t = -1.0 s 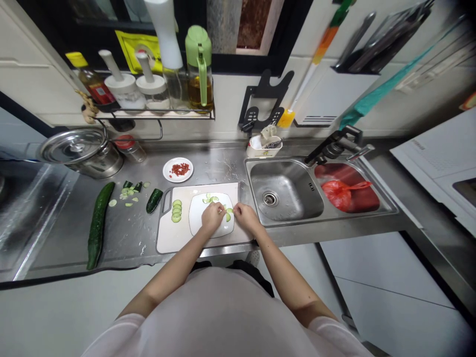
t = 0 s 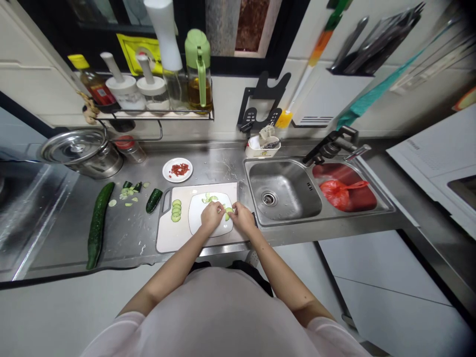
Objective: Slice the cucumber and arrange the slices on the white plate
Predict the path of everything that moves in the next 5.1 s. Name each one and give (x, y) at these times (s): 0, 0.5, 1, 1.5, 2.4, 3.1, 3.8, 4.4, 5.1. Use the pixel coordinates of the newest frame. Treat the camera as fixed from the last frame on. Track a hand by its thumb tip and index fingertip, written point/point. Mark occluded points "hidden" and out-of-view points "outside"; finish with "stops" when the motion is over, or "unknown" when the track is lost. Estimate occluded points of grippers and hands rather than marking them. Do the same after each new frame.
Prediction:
cucumber slice: hidden hidden (176, 213) (176, 216) (194, 217) (200, 212) (209, 215) (208, 216) (208, 221)
left hand: (223, 210)/(222, 210) (222, 210)/(222, 211) (180, 217)/(180, 216) (177, 218)/(171, 218) (194, 213)/(192, 210) (198, 217)/(201, 208) (204, 216)/(207, 210) (205, 207)/(203, 206) (209, 220)/(206, 211)
right hand: (229, 212)/(232, 208) (235, 207)/(234, 206) (234, 207)/(232, 208) (233, 207)/(231, 208) (198, 211)/(196, 214) (204, 212)/(206, 215) (211, 215)/(209, 215) (210, 212)/(209, 215) (212, 223)/(210, 227)

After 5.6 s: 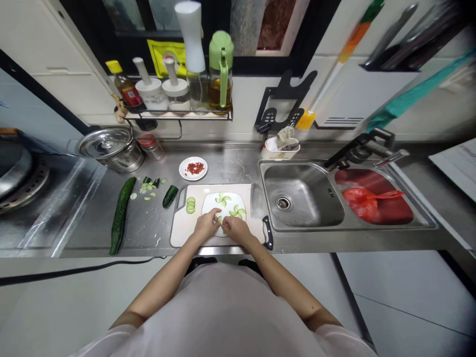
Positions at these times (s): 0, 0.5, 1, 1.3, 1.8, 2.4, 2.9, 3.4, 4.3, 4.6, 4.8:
left hand: (217, 223)/(221, 212) (217, 223)/(221, 215) (219, 223)/(221, 218) (219, 224)/(222, 218) (219, 224)/(221, 217) (220, 223)/(221, 216) (220, 223)/(221, 216) (220, 223)/(221, 216) (202, 223)/(201, 215) stops
right hand: (225, 225)/(224, 227) (226, 228)/(223, 227) (224, 229)/(221, 226) (224, 230)/(222, 227) (223, 230)/(222, 227) (223, 230)/(224, 229) (223, 230)/(224, 229) (223, 230)/(224, 230) (246, 226)/(244, 219) stops

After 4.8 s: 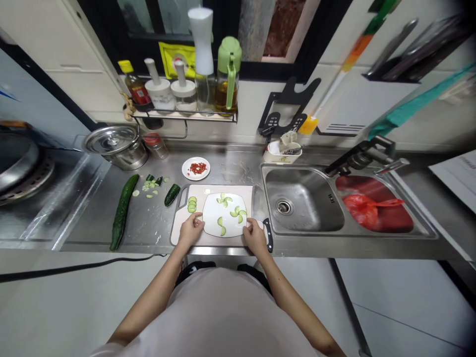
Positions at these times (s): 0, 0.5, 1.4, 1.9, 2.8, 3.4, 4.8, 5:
cucumber slice: (191, 209) (191, 207) (213, 203) (216, 204) (217, 199) (217, 202) (221, 221) (222, 221)
left hand: (202, 222)/(202, 215) (193, 210)/(187, 209) (213, 204)/(209, 200) (215, 201)/(214, 193) (220, 201)/(213, 187) (219, 206)/(214, 194) (219, 226)/(218, 225) (218, 226)/(219, 225)
right hand: (246, 227)/(246, 219) (248, 222)/(249, 216) (217, 201)/(214, 198) (220, 204)/(215, 204) (221, 206)/(221, 209) (222, 206)/(225, 207) (227, 221)/(226, 222) (228, 221)/(227, 223)

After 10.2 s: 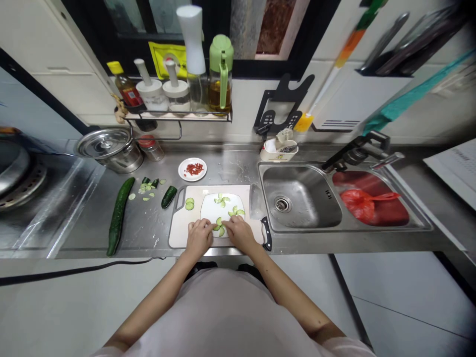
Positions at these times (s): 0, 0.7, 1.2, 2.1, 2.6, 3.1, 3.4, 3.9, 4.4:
cucumber slice: (190, 205) (190, 205) (188, 206) (209, 202) (207, 200) (205, 199) (205, 200) (207, 205) (207, 210)
left hand: (209, 230)/(217, 226) (187, 213)/(185, 207) (191, 207)/(187, 204) (208, 199)/(204, 196) (210, 199)/(207, 191) (211, 201)/(205, 189) (208, 202)/(206, 190) (206, 207)/(207, 197) (203, 210)/(207, 201)
right hand: (227, 226)/(222, 223) (249, 216)/(243, 213) (245, 216)/(241, 213) (211, 198)/(211, 200) (213, 201)/(211, 203) (213, 204)/(212, 206) (211, 205)/(212, 207) (212, 210)/(210, 213) (212, 213)/(210, 216)

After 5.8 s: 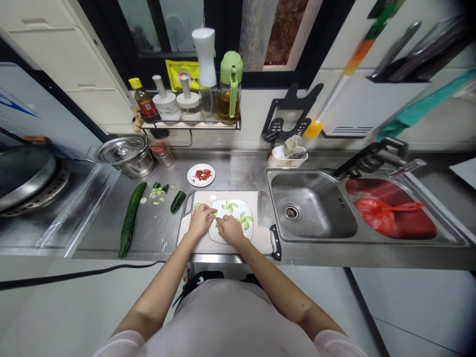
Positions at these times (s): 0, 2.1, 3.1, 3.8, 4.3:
cucumber slice: (197, 206) (197, 206) (199, 206) (219, 208) (220, 208)
left hand: (214, 216)/(217, 211) (191, 214)/(189, 208) (200, 207)/(198, 203) (222, 209)/(216, 199) (218, 204)/(220, 201)
right hand: (219, 223)/(217, 221) (267, 218)/(264, 214) (263, 218)/(260, 215) (223, 206)/(222, 208) (223, 208)/(220, 209)

